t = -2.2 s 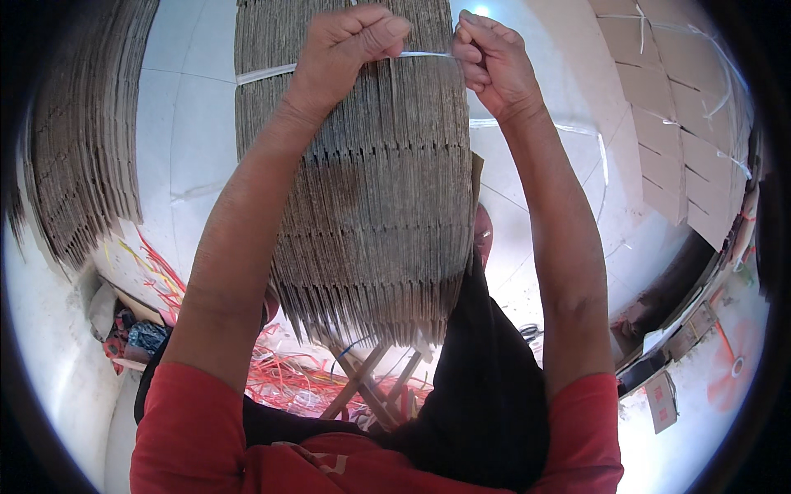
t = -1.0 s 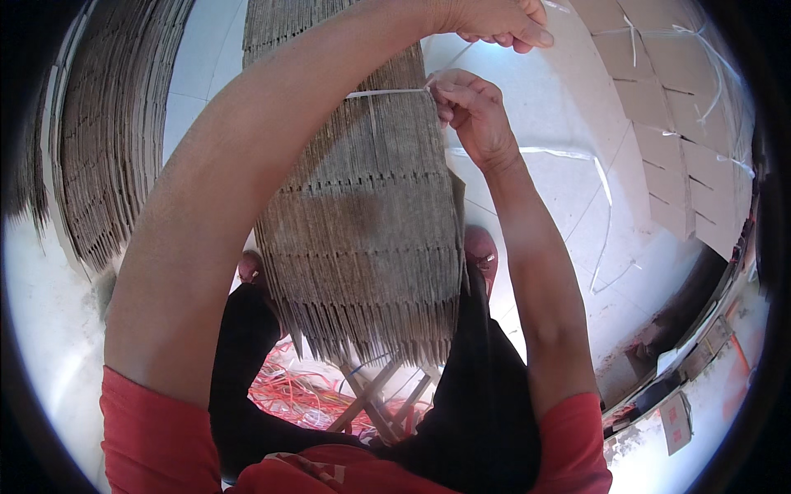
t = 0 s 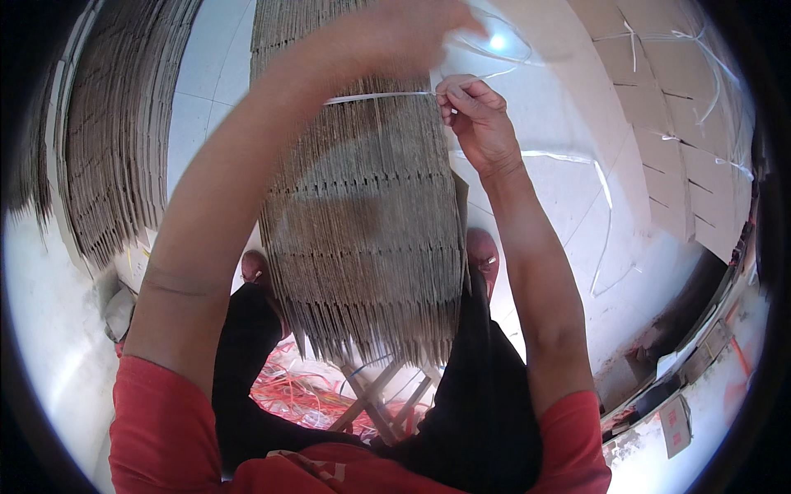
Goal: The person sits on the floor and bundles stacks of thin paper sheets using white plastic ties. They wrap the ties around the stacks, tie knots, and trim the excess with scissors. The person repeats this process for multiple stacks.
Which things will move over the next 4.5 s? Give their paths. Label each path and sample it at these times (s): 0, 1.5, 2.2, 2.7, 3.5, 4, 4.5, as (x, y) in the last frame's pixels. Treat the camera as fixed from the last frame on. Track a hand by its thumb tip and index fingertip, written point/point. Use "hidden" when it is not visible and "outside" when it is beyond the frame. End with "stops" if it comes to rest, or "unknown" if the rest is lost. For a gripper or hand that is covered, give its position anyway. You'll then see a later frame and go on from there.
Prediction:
stack of flat brown cardboard sheets: (361, 167) (361, 167) (361, 167) (361, 167) (361, 167) (327, 180) (310, 166)
white plastic tie: (383, 95) (420, 94) (421, 92) (428, 90) (417, 91) (338, 95) (338, 95)
white plastic tie: (562, 156) (562, 156) (562, 156) (562, 156) (562, 156) (562, 156) (238, 213)
left hand: (467, 38)/(462, 35) (433, 82)/(434, 81) (426, 75)/(428, 74) (422, 78)/(422, 80) (403, 84)/(397, 79) (262, 218)/(270, 216) (259, 211)/(268, 220)
right hand: (452, 87)/(444, 86) (438, 82)/(445, 81) (434, 83)/(443, 83) (439, 83)/(442, 87) (472, 104)/(479, 114) (421, 193)/(437, 145) (307, 282)/(295, 249)

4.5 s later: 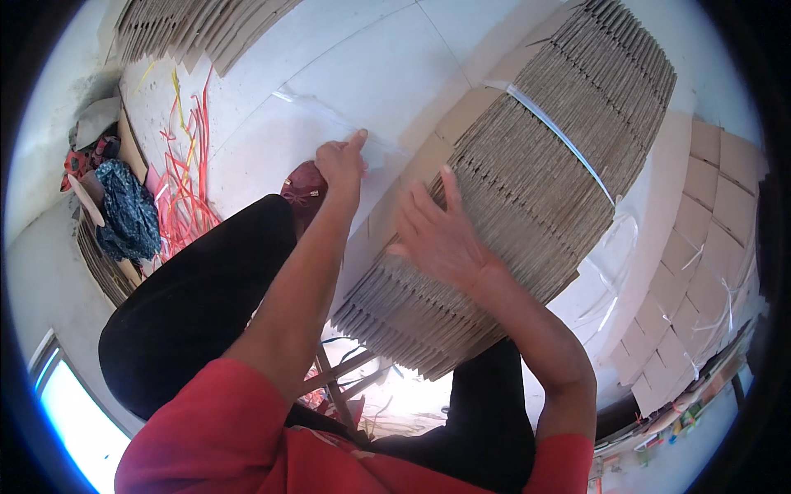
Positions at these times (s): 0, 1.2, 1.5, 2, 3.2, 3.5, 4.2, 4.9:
stack of flat brown cardboard sheets: (529, 179) (575, 217) (564, 224) (565, 257) stops
white plastic tie: (324, 114) (494, 238) (484, 272) (527, 232) (542, 223) (556, 178) (526, 203) (530, 214)
left hand: (362, 134)/(361, 148) (531, 280)/(555, 266) (546, 287)/(570, 283) (576, 255)/(584, 251) (572, 260)/(577, 257) (577, 259)/(584, 256) (582, 240)/(573, 240) (577, 248)/(564, 246)
right hand: (395, 249)/(406, 210) (469, 313)/(470, 294) (547, 275)/(560, 259) (547, 270)/(547, 251) (619, 300)/(621, 306) (668, 288)/(682, 275) (580, 273)/(579, 243) (579, 261)/(568, 270)

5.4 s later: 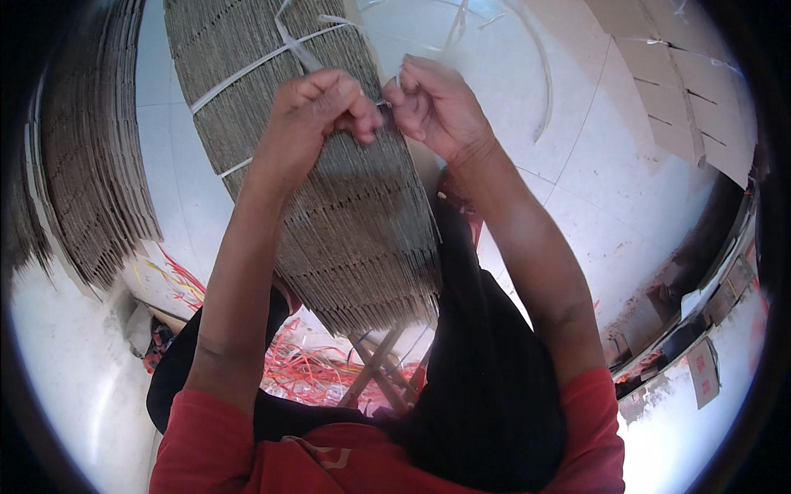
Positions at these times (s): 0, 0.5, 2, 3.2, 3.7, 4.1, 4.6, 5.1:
white plastic tie: (381, 106) (366, 113) (323, 124) (328, 130) (328, 131) (330, 124) (323, 128) (333, 125)
left hand: (364, 85)/(358, 117) (346, 90)/(342, 119) (276, 92)/(281, 78) (295, 149)/(292, 134) (285, 163)/(278, 153) (270, 150)/(272, 141) (275, 139)/(278, 135) (436, 45)/(432, 43)
right hand: (407, 67)/(405, 83) (390, 97)/(402, 108) (380, 67)/(389, 93) (377, 70)/(385, 92) (378, 69)/(387, 93) (379, 70)/(386, 93) (378, 70)/(386, 92) (386, 96)/(374, 101)

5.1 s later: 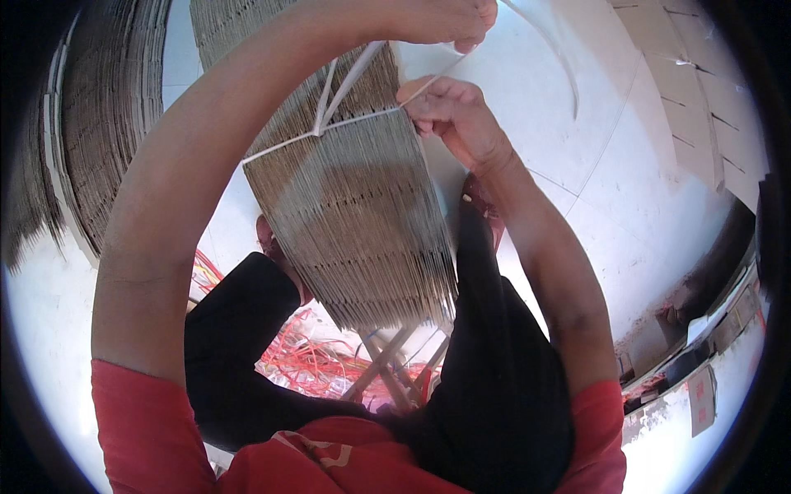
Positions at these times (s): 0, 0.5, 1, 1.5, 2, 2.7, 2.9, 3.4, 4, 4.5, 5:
white plastic tie: (358, 119) (431, 82) (394, 100) (391, 103) (404, 120) (399, 107) (400, 108) (397, 107) (385, 104) (372, 98) (354, 99)
left hand: (466, 45)/(462, 43) (394, 105)/(426, 82) (387, 102)/(387, 89) (388, 106)/(386, 97) (395, 138)/(389, 135) (393, 98)/(400, 92) (388, 101)/(392, 94) (377, 108)/(368, 107) (368, 113)/(365, 102) (348, 112)/(349, 99) (323, 107)/(323, 94)
right hand: (414, 93)/(400, 98) (418, 99)/(404, 98) (425, 92)/(405, 92) (427, 98)/(407, 100) (419, 115)/(411, 107) (407, 102)/(411, 96) (410, 103)/(410, 97) (429, 108)/(436, 112) (531, 233)/(540, 220) (562, 305)/(560, 305) (580, 288)/(587, 295)

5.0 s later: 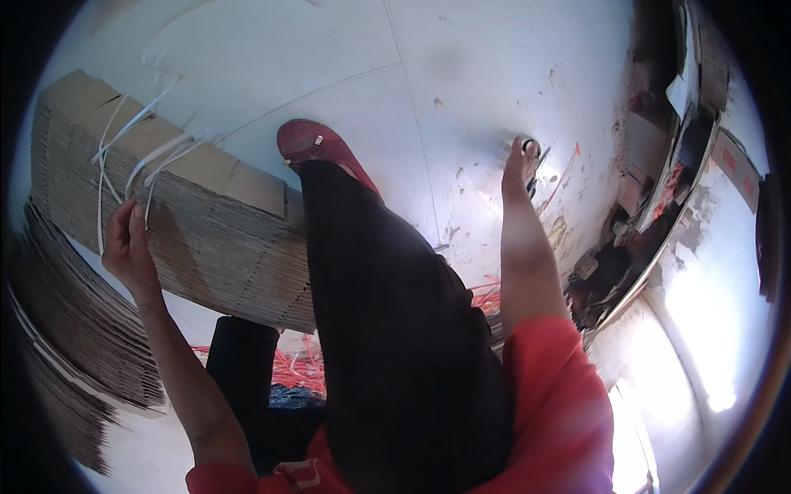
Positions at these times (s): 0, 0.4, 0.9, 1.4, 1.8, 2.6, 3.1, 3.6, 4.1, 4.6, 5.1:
white plastic tie: (100, 198) (100, 198) (100, 198) (100, 198) (100, 198) (100, 198) (100, 198) (100, 198) (100, 198) (100, 198) (77, 226)
white plastic tie: (151, 183) (149, 178) (152, 182) (136, 226) (136, 226) (123, 209) (121, 206) (138, 179) (154, 202) (115, 233) (104, 252)
black-handled scissors: (534, 161) (463, 106) (413, 78) (180, 110) (159, 125) (182, 172) (137, 190) (164, 176) (288, 62) (313, 40) (141, 152)
left hand: (135, 209)/(133, 200) (148, 207)/(144, 197) (158, 204)/(152, 196) (229, 132)/(196, 88) (246, 180)/(242, 163) (130, 97)/(143, 108) (135, 110)/(151, 108) (159, 143)/(172, 115) (122, 177)/(116, 197) (26, 203)/(31, 196) unknown
right hand: (518, 140)/(534, 141) (425, 134)/(420, 140) (408, 122)/(417, 100) (299, 154)/(277, 125) (248, 163)/(225, 124) (247, 176)/(248, 145) (201, 184)/(212, 159) (221, 173)/(233, 159) (310, 81)/(322, 65) (328, 54)/(340, 41) (218, 147)/(221, 111)

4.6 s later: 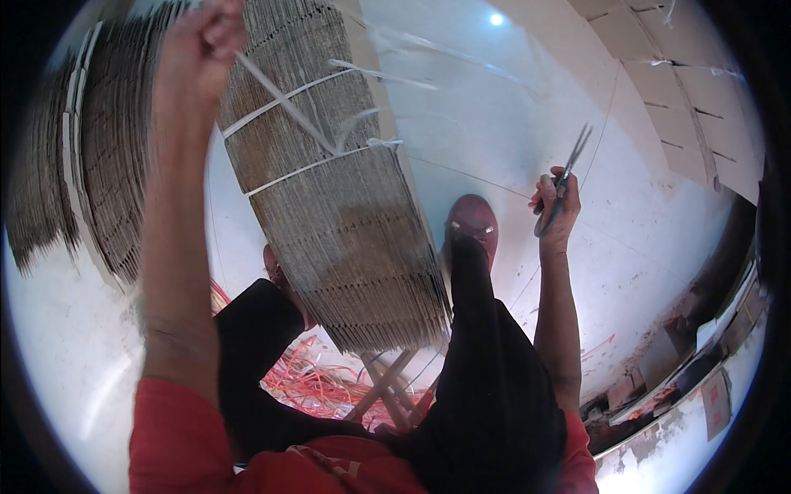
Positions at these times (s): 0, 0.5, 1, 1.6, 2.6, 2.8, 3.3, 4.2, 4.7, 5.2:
stack of flat brown cardboard sheets: (321, 167) (321, 167) (321, 167) (321, 167) (321, 167) (321, 167) (321, 167) (321, 167) (321, 167) (310, 152)
white plastic tie: (287, 96) (265, 100) (285, 97) stops
white plastic tie: (324, 162) (309, 169) stops
white plastic tie: hidden hidden hidden (211, 29) (273, 25) hidden hidden (302, 22) (292, 17) (328, 17)
black-handled scissors: (564, 177) (447, 147) (411, 114) (377, 81) (386, 101) (376, 83) (375, 84) (389, 87) (546, 276) (493, 303)
left hand: (213, 3)/(225, 4) outside (346, 38)/(361, 33) (371, 27)/(374, 30) (420, 50)/(424, 42) (379, 43)/(411, 28) (360, 45)/(373, 35) outside (95, 280)/(95, 278) (245, 40)/(247, 22)
right hand: (542, 176)/(550, 171) (438, 177)/(455, 149) (409, 148)/(430, 125) (372, 114)/(407, 96) (365, 97)/(393, 101) (370, 101)/(402, 108) (370, 108)/(408, 106) (390, 110)/(418, 96) (547, 289)/(564, 275) (381, 177)/(398, 119)

